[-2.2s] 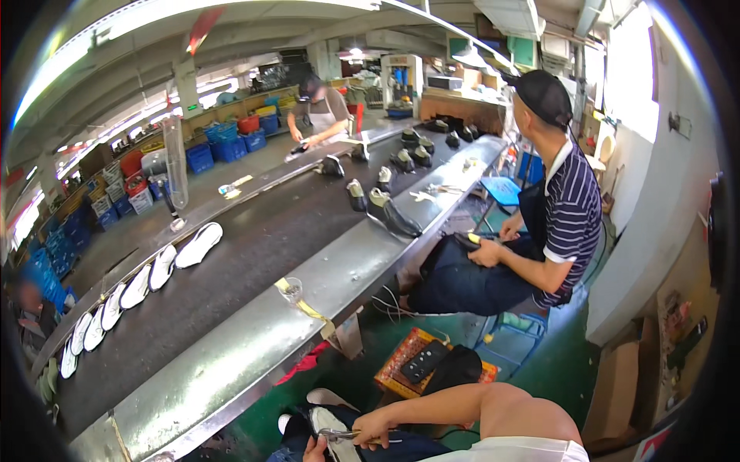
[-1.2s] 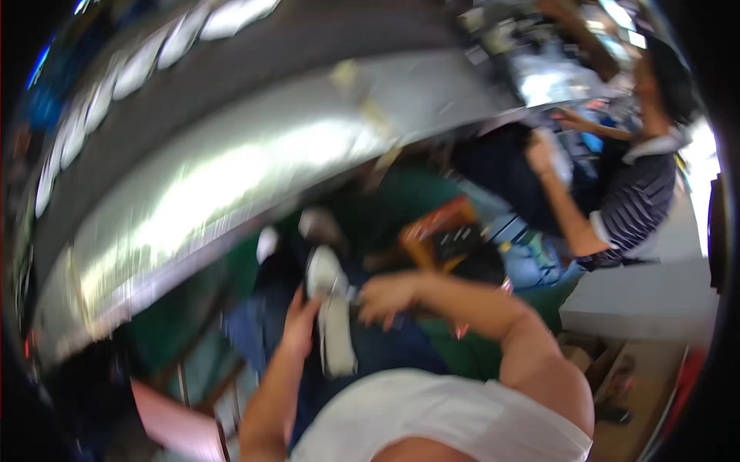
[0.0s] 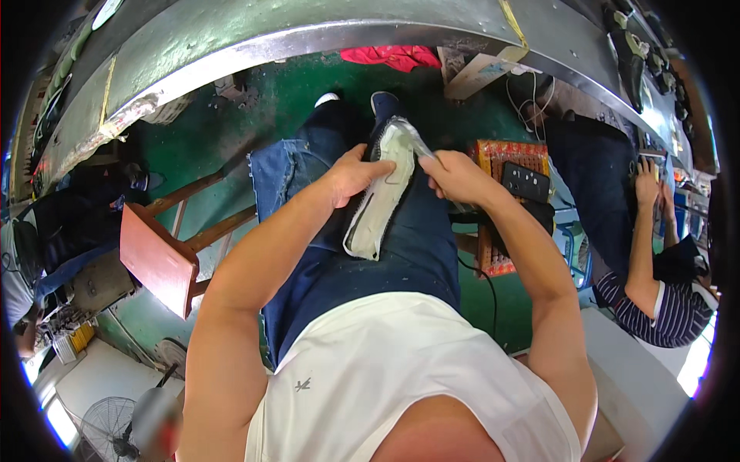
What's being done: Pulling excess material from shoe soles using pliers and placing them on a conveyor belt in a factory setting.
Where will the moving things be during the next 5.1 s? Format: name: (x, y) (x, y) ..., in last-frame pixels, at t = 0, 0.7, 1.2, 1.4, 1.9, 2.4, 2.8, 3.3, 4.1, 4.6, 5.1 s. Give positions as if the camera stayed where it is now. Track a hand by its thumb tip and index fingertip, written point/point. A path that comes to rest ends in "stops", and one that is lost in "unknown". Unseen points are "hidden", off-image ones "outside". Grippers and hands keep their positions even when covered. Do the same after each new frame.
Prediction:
metal lasting pliers: (421, 149) (392, 197) (407, 211) (405, 227) (395, 230) (413, 198) (393, 205) (437, 200) (415, 231) stops
black shoe on blue-dot last: (380, 191) (379, 185) (387, 186) (386, 187) (385, 184) (383, 183) (383, 182) (368, 157) (364, 88) (361, 59) outside
left hand: (395, 165)/(384, 156) (394, 160)/(383, 151) (392, 185)/(380, 152) (396, 187)/(373, 151) (394, 184)/(368, 151) (376, 217)/(347, 171) (383, 230)/(351, 173) (347, 186)/(348, 141) (314, 82)/(392, 76) (310, 45)/(380, 45) outside
right hand: (423, 164)/(432, 181) (422, 214)/(424, 202) (428, 229)/(434, 222) (437, 244)/(437, 236) (421, 249)/(427, 239) (423, 243)/(436, 243) (404, 228)/(416, 227) (440, 222)/(441, 232) (402, 183)/(390, 171) (435, 142)/(443, 114) (496, 29)/(507, 6)

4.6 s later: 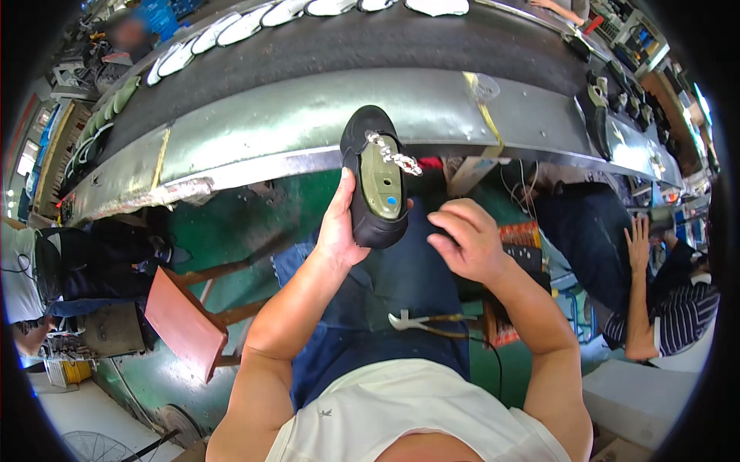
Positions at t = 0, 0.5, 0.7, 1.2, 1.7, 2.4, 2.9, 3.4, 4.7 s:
metal lasting pliers: (423, 323) (423, 323) (423, 323) (423, 323) (423, 323) (423, 323) (420, 329) (407, 273) (419, 246)
black shoe on blue-dot last: (376, 176) (394, 37) (406, 32) (415, 43) stops
black shoe on yellow-dot last: (243, 27) (243, 27) (243, 27) (243, 27) (257, 28) (268, 208) (386, 298) (369, 295) (376, 291)
left hand: (342, 167)/(389, 166) (394, 23)/(381, 25) (390, 12)/(386, 21) (222, 43)/(194, 58) (248, 41)/(242, 50) (282, 259)/(275, 225) (420, 263)/(402, 231) (356, 255)/(357, 229) (365, 267)/(371, 228)
right hand: (430, 237)/(433, 216) (475, 134)/(482, 112) (481, 137)/(489, 112) (481, 151)/(482, 132) (477, 150)/(477, 128) (426, 287)/(432, 267) (451, 353)/(448, 332) (410, 317)/(404, 313) (400, 285)/(418, 275)

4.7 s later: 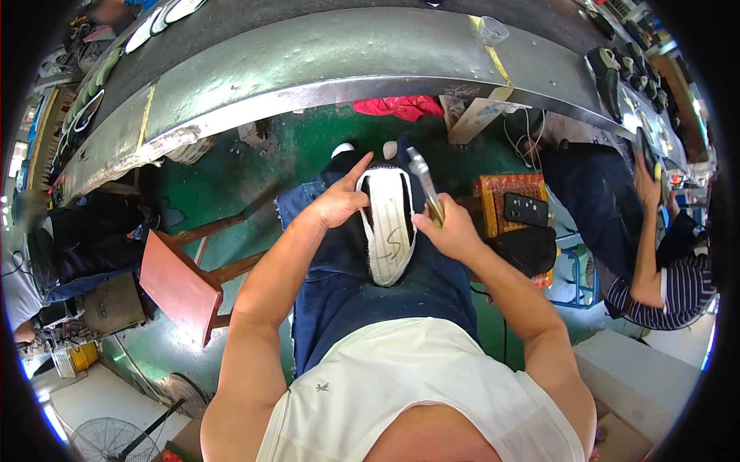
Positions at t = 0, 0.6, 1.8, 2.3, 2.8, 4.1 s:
metal lasting pliers: (425, 185) (400, 208) (403, 250) (425, 219) (417, 201) (415, 224)
left hand: (377, 197)/(381, 160) (354, 242)/(374, 215) (361, 219)/(368, 213) (388, 231)/(388, 203) (386, 242)/(376, 212) (382, 225)/(377, 216)
right hand: (414, 217)/(430, 208) (404, 252)/(402, 231) (422, 270)/(423, 254) (440, 236)/(442, 225) (425, 219)/(436, 220) (431, 248)/(433, 235)

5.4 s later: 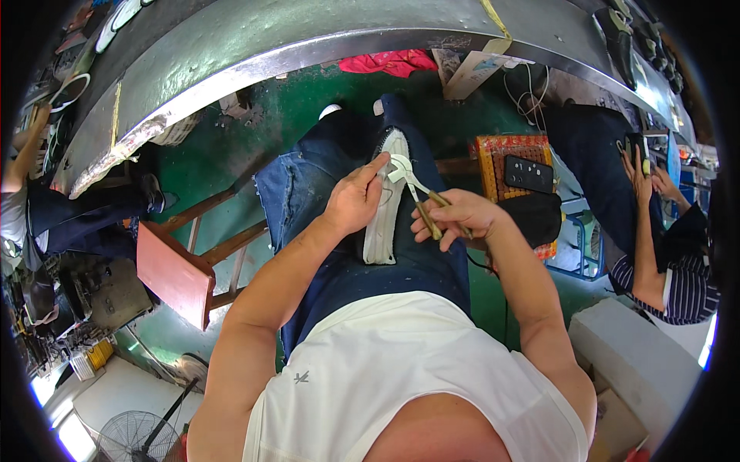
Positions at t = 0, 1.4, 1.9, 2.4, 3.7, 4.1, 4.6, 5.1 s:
metal lasting pliers: (417, 193) (400, 221) (398, 221) (411, 248) (424, 222) (417, 228) stops
black shoe on yellow-dot last: (385, 196) (383, 196) (375, 196) (385, 195) (355, 108) (351, 82) (341, 79) (332, 33)
left hand: (377, 179)/(385, 156) (385, 182)/(382, 164) (373, 181)/(370, 165) (384, 202)/(366, 170) (298, 120)/(353, 108) (300, 72)/(375, 62) (299, 75)/(367, 58) (340, 69)/outside
right hand: (432, 214)/(417, 216) (427, 242)/(421, 215) (413, 235)/(416, 223) (435, 261)/(439, 252) (435, 236)/(443, 229) (399, 162)/(409, 106) (377, 156)/(376, 114) (357, 62)/outside

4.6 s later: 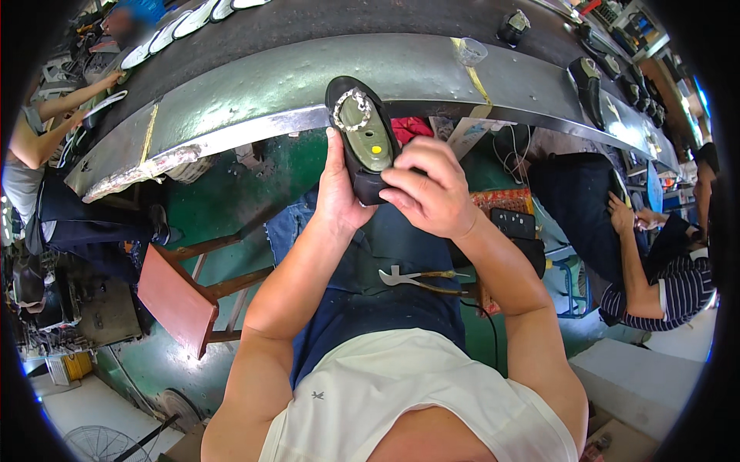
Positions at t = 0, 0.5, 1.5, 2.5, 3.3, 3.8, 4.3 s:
black shoe on yellow-dot last: (362, 139) (361, 98) (345, 87) outside outside stops
black shoe with white underside: (251, 2) (251, 2) (251, 2) (251, 2) outside (228, 127) (369, 272)
left hand: (330, 132)/(381, 124) (368, 129)/(357, 73) (358, 142)/(355, 135) (344, 20)/(341, 2) outside (233, 147)/(236, 131) (348, 292)/(349, 249)
right hand: (386, 197)/(389, 163) (380, 126)/(367, 79) (361, 151)/(365, 133) (395, 39)/(400, 36) (385, 42)/(391, 44) (377, 29)/(380, 27) (410, 262)/(406, 232)

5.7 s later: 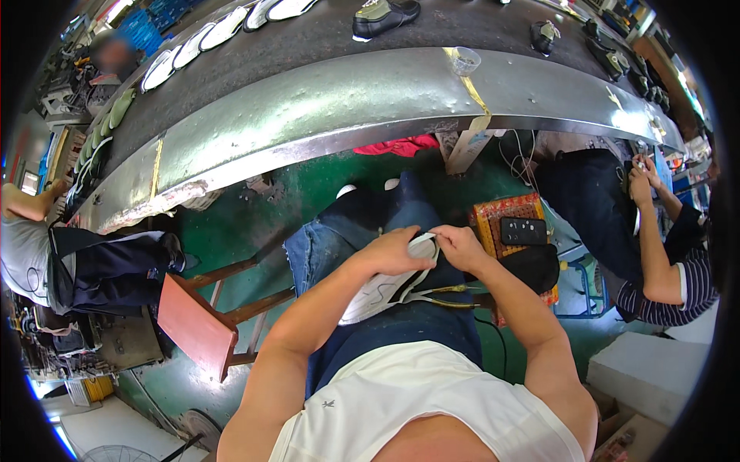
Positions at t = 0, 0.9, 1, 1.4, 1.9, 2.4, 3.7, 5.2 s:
metal lasting pliers: (431, 296) (409, 250) (404, 245) (403, 250) (430, 234) (437, 256) (408, 244) (397, 262)
black shoe with white underside: (388, 281) (359, 266) (359, 265) (348, 263) (373, 255) (390, 262) (380, 239) (378, 268)
left hand: (423, 253)/(414, 231) (351, 227)/(352, 204) (350, 228)/(350, 205) (348, 241)/(344, 212) (357, 254)/(358, 231) (372, 280)/(378, 241) (348, 225)/(346, 210) (323, 208)/(348, 218)
right hand: (438, 243)/(434, 232) (414, 289)/(403, 282) (405, 278)/(392, 270) (401, 274)/(400, 268) (411, 260)/(412, 257) (419, 274)/(414, 259) (413, 269)/(400, 268) (411, 282)/(399, 279)

